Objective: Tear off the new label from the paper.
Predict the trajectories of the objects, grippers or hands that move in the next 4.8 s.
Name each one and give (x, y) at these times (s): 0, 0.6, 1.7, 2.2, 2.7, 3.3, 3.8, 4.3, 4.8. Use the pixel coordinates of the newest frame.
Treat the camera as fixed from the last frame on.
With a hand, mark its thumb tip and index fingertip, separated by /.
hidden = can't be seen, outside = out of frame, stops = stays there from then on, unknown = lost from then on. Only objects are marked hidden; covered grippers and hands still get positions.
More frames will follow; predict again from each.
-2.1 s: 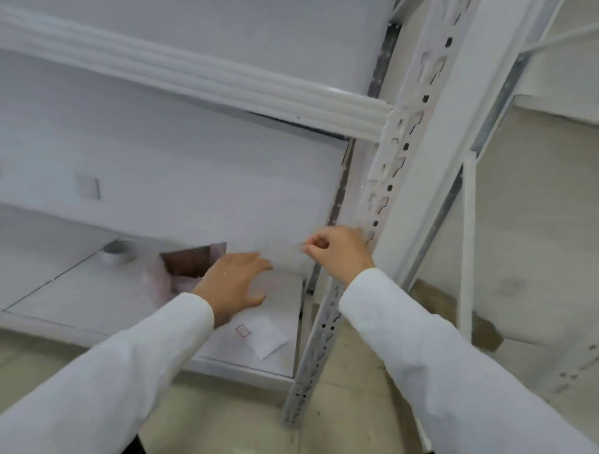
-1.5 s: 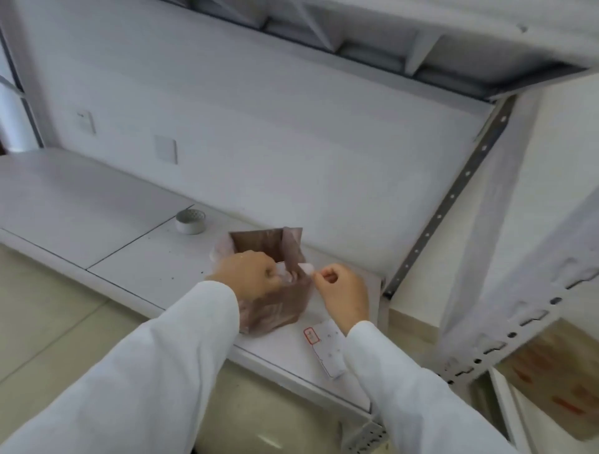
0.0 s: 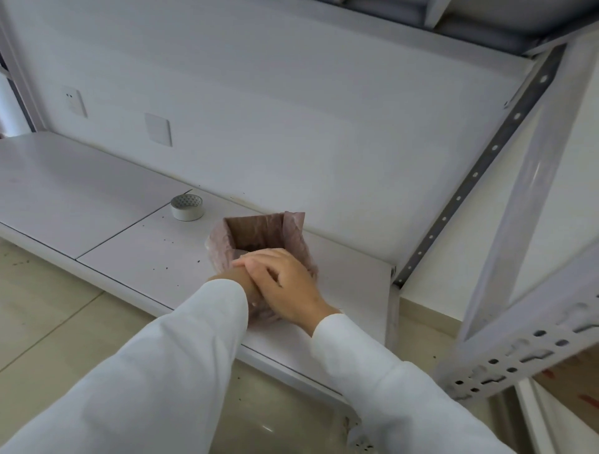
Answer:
red-bordered label marked 4-2: (315, 329) (315, 329) (350, 261) (398, 258) (398, 265) (405, 269) (403, 272) (400, 278) (384, 278)
white label backing sheet: (335, 343) (336, 342) (389, 268) (414, 252) (408, 248) (417, 284) hidden hidden hidden
left hand: (227, 289)/(228, 287) (285, 278)/(268, 286) (353, 246)/(358, 257) (403, 232)/(416, 255) (409, 241)/(415, 254) (425, 242)/(420, 272) (407, 253)/(410, 270) (405, 261)/(406, 278) (402, 274)/(398, 284)
right hand: (250, 261)/(233, 265) (330, 324)/(357, 317) (394, 287)/(408, 253) (406, 280)/(409, 255) (405, 280)/(406, 253) (403, 276)/(421, 288) (403, 278)/(413, 278) (399, 283)/(413, 285) (391, 288)/(404, 292)

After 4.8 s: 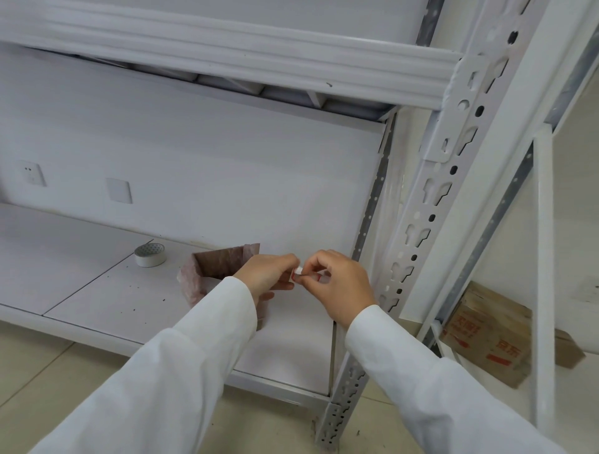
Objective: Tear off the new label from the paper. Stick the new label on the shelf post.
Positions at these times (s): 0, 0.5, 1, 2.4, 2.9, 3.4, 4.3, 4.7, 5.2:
red-bordered label marked 4-2: (298, 273) (313, 273) (305, 284) (541, 17) (504, 29) stops
white label backing sheet: hidden (290, 322) (292, 354) hidden hidden hidden hidden hidden hidden
left hand: (301, 265)/(303, 273) (274, 302)/(274, 311) (274, 327)/(270, 333) (455, 39)/(485, 13) (441, 42)/(480, 11) (434, 42)/(475, 12) (452, 32)/(482, 12) (450, 35)/(486, 12) (450, 37)/(482, 11)
right hand: (295, 274)/(302, 275) (307, 268)/(316, 275) (304, 279)/(308, 280) outside outside outside outside outside outside

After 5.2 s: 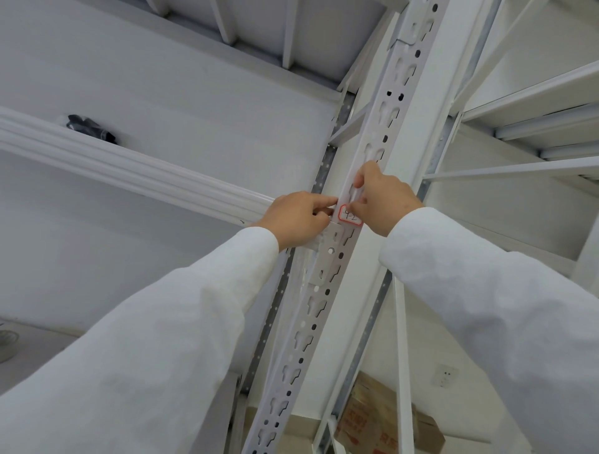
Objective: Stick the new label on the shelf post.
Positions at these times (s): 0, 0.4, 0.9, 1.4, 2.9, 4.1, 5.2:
right hand: (350, 199)/(357, 184) (350, 201)/(357, 186) (352, 202)/(361, 182) (344, 206)/(371, 205) (359, 211)/(369, 211) (360, 213)/(361, 226) (334, 206)/(352, 213)

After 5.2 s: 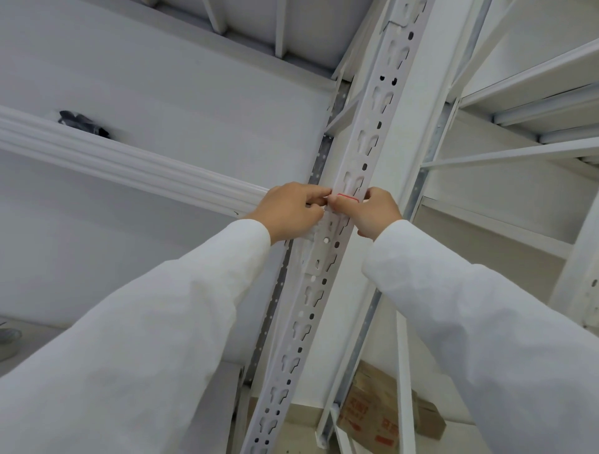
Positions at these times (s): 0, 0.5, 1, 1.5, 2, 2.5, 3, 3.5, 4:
right hand: (329, 195)/(348, 202) (329, 205)/(346, 199) (347, 211)/(347, 199) (340, 198)/(354, 212) (357, 214)/(350, 206) (352, 200)/(350, 206) (350, 197)/(350, 209) (330, 201)/(355, 211) (355, 195)/(349, 205)

